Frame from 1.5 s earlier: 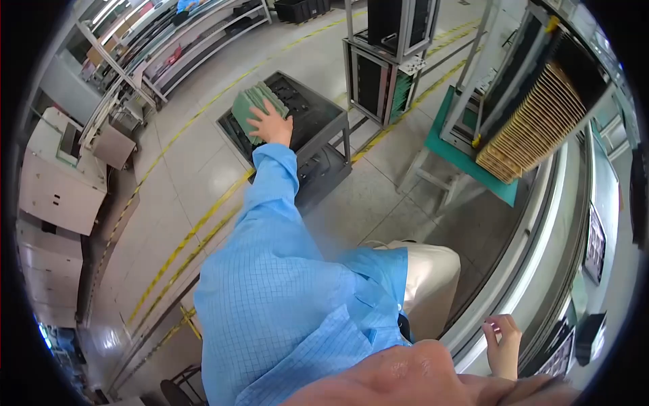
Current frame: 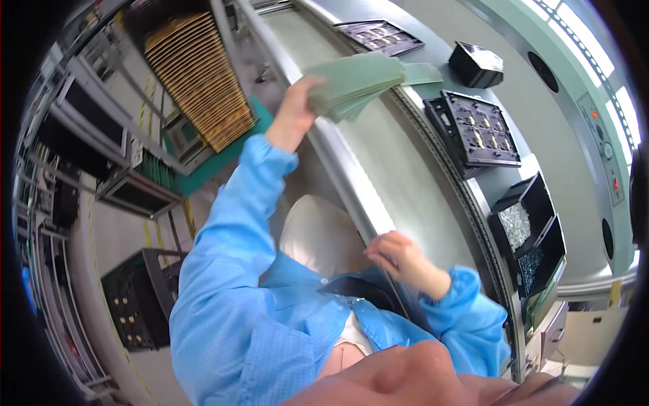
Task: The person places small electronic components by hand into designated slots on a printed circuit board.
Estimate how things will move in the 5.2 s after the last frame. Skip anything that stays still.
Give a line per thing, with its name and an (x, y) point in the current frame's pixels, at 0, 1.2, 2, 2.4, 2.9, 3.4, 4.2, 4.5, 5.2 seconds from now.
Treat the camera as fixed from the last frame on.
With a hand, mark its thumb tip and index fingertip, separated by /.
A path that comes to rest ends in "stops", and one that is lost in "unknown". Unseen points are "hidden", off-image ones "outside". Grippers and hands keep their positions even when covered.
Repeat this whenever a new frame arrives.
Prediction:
stack of green sheets: (355, 83) (431, 77) hidden hidden hidden (283, 112) stops
stack of black fixture trays: (130, 307) (130, 307) (216, 325) (224, 344) (251, 332) (241, 369) (352, 99) (360, 105) (191, 310)
left hand: (317, 77)/(325, 75) (415, 105)/(415, 95) (239, 371)/(244, 363) (262, 384)/(263, 379) (265, 378)/(268, 365) outside (359, 120)/(335, 134) (368, 148)/(337, 136) outside
right hand: (374, 257)/(372, 254) (446, 262)/(444, 261) (249, 244)/(247, 241) (225, 291)/(231, 277) (275, 294)/(278, 286) (266, 342)/(276, 326) (390, 79)/(390, 96) (362, 64)/(358, 62) (260, 373)/(255, 372)

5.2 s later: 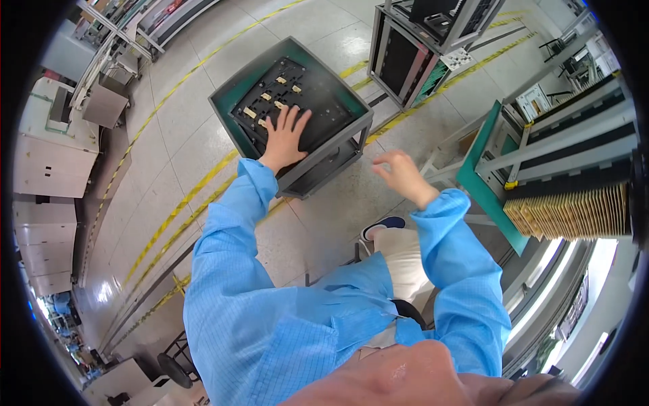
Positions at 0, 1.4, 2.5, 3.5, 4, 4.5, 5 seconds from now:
black fixture tray: (289, 107) (300, 142) (303, 150) (464, 181) (560, 244) (565, 260) (543, 283)
black fixture tray: hidden (311, 171) (306, 176) (450, 189) (561, 255) (560, 272) (560, 272)
left hand: (303, 152)/(308, 112) (318, 224)/(338, 203) (267, 190)/(261, 186) (383, 165)/(383, 152) (551, 216)/(542, 204) (560, 216)/(555, 206) (554, 232)/(557, 222)
right hand: (377, 170)/(378, 164) (374, 137)/(370, 154) (364, 150)/(368, 145) (490, 194)/(479, 209) (562, 286)/(551, 286) (564, 301)/(558, 301) (527, 321)/(522, 315)

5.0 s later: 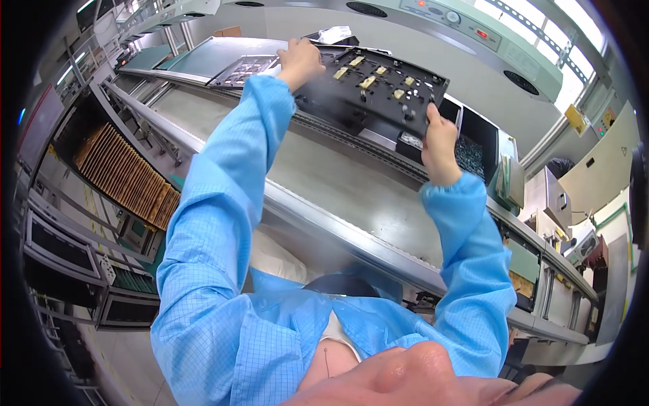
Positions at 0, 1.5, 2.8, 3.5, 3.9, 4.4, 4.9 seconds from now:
black fixture tray: (377, 86) (390, 199) (404, 201) stops
yellow printed circuit board: hidden hidden (264, 157) (422, 171) (409, 188) (407, 184) (409, 180)
left hand: (320, 70)/(312, 64) (339, 187)/(334, 178) (256, 205)/(267, 195) (369, 151)/(384, 144) (364, 160)/(379, 154) (373, 182)/(382, 173) (364, 191)/(376, 178)
right hand: (429, 108)/(421, 115) (436, 226)/(433, 238) (414, 209)/(405, 198) (440, 160)/(433, 154) (421, 178)/(418, 170) (419, 183)/(418, 175) (441, 220)/(437, 207)

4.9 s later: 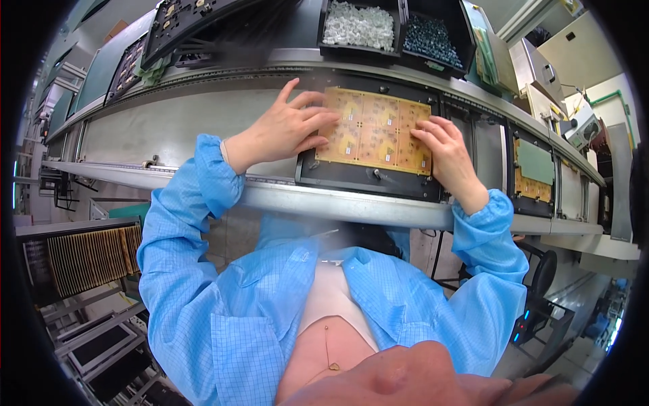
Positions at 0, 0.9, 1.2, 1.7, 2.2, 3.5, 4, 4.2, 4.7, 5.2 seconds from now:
black fixture tray: (369, 134) (369, 134) (369, 134) (369, 134) (369, 134) (369, 134) (388, 135) (385, 140) (345, 132) (345, 132)
yellow printed circuit board: (373, 130) (347, 127) stops
left hand: (321, 144)/(330, 123) (309, 153)/(315, 151) (322, 158)/(324, 151) (392, 175)/(374, 166) (391, 167)/(371, 168) (336, 104)/(337, 94) (342, 124)/(327, 119) (357, 94)/(341, 88) (347, 35)/(345, 35) (357, 46)/(354, 39)
right hand: (431, 147)/(421, 133) (423, 173)/(428, 175) (431, 163)/(436, 165) (439, 103)/(441, 98) (432, 104)/(441, 105) (404, 99)/(408, 97) (456, 127)/(460, 138) (449, 129)/(454, 144) (429, 82)/(433, 82) (411, 40)/(411, 39)

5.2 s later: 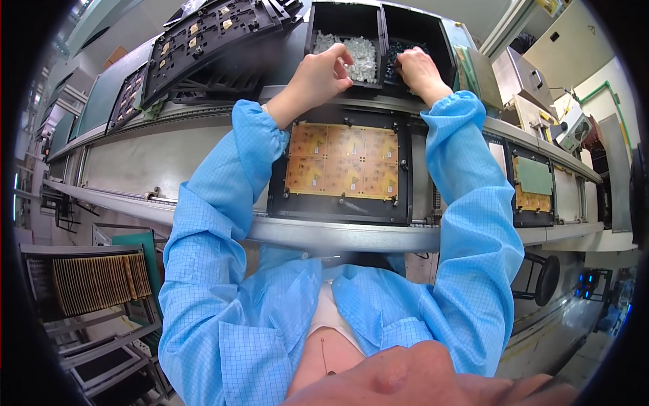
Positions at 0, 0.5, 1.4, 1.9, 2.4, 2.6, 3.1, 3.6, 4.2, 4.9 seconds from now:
small white connector: (350, 78) (381, 125) (395, 120) (394, 119) (385, 127) stops
small dark capacitor: hidden (423, 119) (445, 121) (442, 119) (431, 132) (418, 135) (389, 133) (377, 136) (372, 137) (370, 140)
small white connector: hidden hidden hidden hidden hidden hidden (347, 73) (320, 96) (319, 106) (334, 128)
left hand: (350, 78)/(347, 71) (371, 125)/(374, 121) (377, 120)/(374, 117) (377, 119)/(375, 115) (346, 64)/(345, 61) (346, 67)/(342, 63) (344, 73)/(347, 68) (321, 92)/(327, 88) (327, 100)/(331, 97) (340, 122)/(343, 122)
right hand: (402, 65)/(402, 64) (414, 114)/(407, 107) (416, 124)/(411, 116) (417, 121)/(411, 114) (421, 133)/(416, 126) (414, 136)/(409, 131) (409, 136)/(406, 132) (411, 136)/(411, 133) (414, 137)/(415, 134) (418, 136)/(423, 146)

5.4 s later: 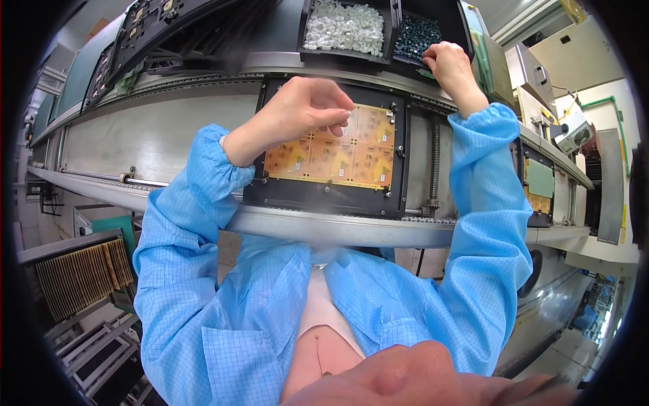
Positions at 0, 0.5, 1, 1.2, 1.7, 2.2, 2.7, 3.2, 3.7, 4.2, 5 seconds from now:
small white connector: (352, 111) (389, 131) (403, 130) (406, 130) (407, 129) (410, 132) (405, 143) stops
small dark capacitor: hidden hidden hidden (430, 38) (430, 82) (433, 98) (427, 136) (414, 142) (414, 148) (417, 150) (421, 155)
small white connector: hidden hidden hidden hidden hidden hidden hidden (366, 66) (353, 93) (351, 88) (345, 84)
left hand: (347, 113)/(349, 113) (376, 131)/(377, 128) (382, 131)/(381, 128) (383, 130)/(382, 125) (382, 126)/(382, 119) (383, 132)/(384, 128) (353, 37)/(350, 31) (364, 67)/(366, 65) (347, 99)/(352, 90) (347, 91)/(350, 84) (339, 88)/(344, 84)
right hand: (425, 57)/(427, 54) (409, 46)/(412, 41) (427, 39)/(427, 38) (435, 41)/(435, 39) (435, 86)/(431, 79) (438, 102)/(431, 101) (436, 139)/(424, 131) (421, 146)/(416, 139) (423, 153)/(420, 142) (426, 152)/(422, 140) (430, 159)/(426, 151)

